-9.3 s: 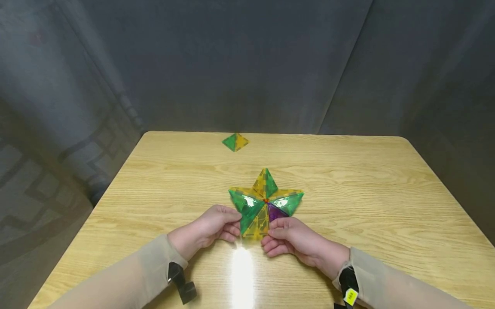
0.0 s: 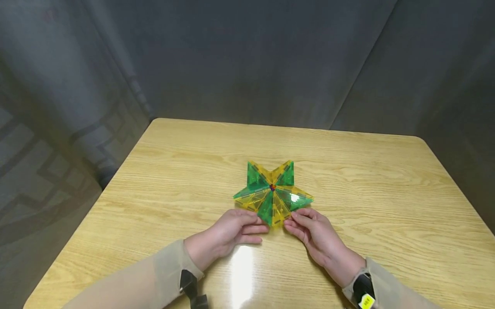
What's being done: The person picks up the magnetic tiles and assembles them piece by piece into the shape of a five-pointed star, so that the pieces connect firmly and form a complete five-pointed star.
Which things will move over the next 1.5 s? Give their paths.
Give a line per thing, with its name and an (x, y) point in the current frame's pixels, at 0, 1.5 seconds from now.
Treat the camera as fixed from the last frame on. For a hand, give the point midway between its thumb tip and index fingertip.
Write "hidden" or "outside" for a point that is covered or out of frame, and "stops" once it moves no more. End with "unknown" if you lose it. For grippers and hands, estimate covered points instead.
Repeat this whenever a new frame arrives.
left hand: (263, 221) (254, 216)
right hand: (297, 215) (319, 202)

